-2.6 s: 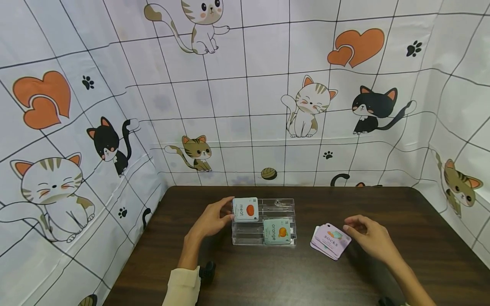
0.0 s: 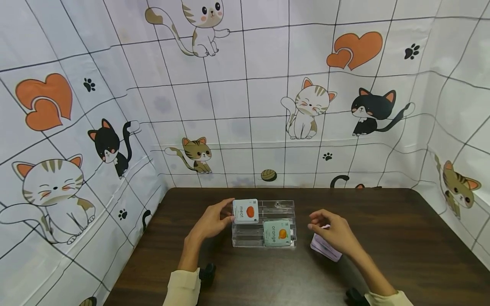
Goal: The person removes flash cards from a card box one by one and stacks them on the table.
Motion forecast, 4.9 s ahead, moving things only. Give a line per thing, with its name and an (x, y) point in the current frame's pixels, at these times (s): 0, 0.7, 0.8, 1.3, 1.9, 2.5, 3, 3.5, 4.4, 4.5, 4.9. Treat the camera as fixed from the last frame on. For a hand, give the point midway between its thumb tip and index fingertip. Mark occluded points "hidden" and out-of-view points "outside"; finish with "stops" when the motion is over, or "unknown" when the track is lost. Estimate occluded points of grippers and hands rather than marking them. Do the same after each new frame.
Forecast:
green flash card with an orange: (277, 233) (277, 233) (277, 233) (277, 233) (277, 233) (277, 232) (278, 232) (278, 230) (282, 223) stops
right hand: (311, 222) (303, 223) (302, 223) (297, 223) (292, 223) (288, 223) (289, 224) (290, 222) (295, 217) stops

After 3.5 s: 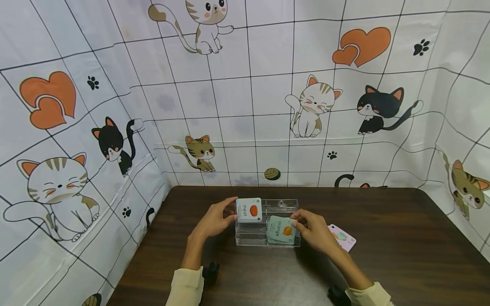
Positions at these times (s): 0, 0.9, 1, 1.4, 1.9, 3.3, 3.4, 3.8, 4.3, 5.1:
green flash card with an orange: (282, 229) (285, 222) (285, 222) (287, 220) (291, 220) (305, 221) (305, 221) (310, 222) (318, 223) (329, 226)
right hand: (294, 221) (298, 216) (299, 216) (300, 214) (304, 214) (318, 216) (319, 216) (323, 216) (331, 218) (343, 221)

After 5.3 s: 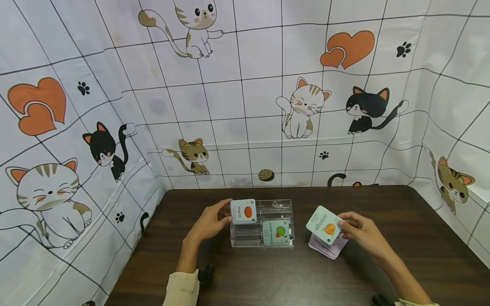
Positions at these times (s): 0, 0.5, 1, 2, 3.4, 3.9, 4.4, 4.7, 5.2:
green flash card with an orange: (325, 225) (329, 226) (335, 231) (334, 235) (330, 241) stops
right hand: (338, 220) (343, 222) (348, 225) (348, 228) (342, 226) (330, 223) (320, 222) (315, 222) (306, 222)

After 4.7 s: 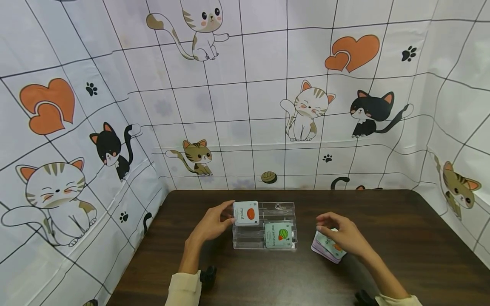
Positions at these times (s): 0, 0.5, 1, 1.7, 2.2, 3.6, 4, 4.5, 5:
green flash card with a watermelon: (278, 235) (278, 235) (278, 235) (278, 235) (278, 235) (281, 234) (285, 229) (288, 227) (293, 225)
right hand: (318, 225) (309, 225) (302, 226) (294, 227) (293, 226) (292, 226) (296, 221) (301, 218) (306, 216)

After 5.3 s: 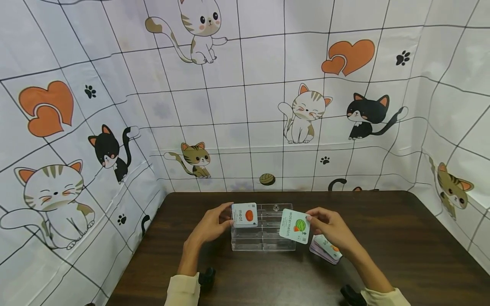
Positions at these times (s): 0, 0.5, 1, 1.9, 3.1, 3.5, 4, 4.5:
green flash card with a watermelon: (295, 226) (299, 226) (302, 226) (309, 227) (317, 227) (321, 226) (327, 227) (331, 228)
right hand: (307, 217) (312, 217) (314, 218) (321, 218) (331, 219) (335, 218) (340, 219) (344, 219)

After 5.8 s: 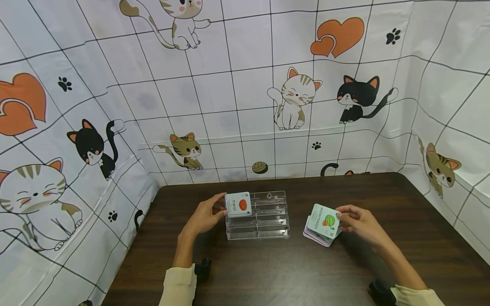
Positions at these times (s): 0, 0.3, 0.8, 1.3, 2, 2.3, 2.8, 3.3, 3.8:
right hand: (338, 212) (336, 215) (337, 217) (336, 218) (329, 214) (323, 212) (317, 210) (312, 207) (308, 207)

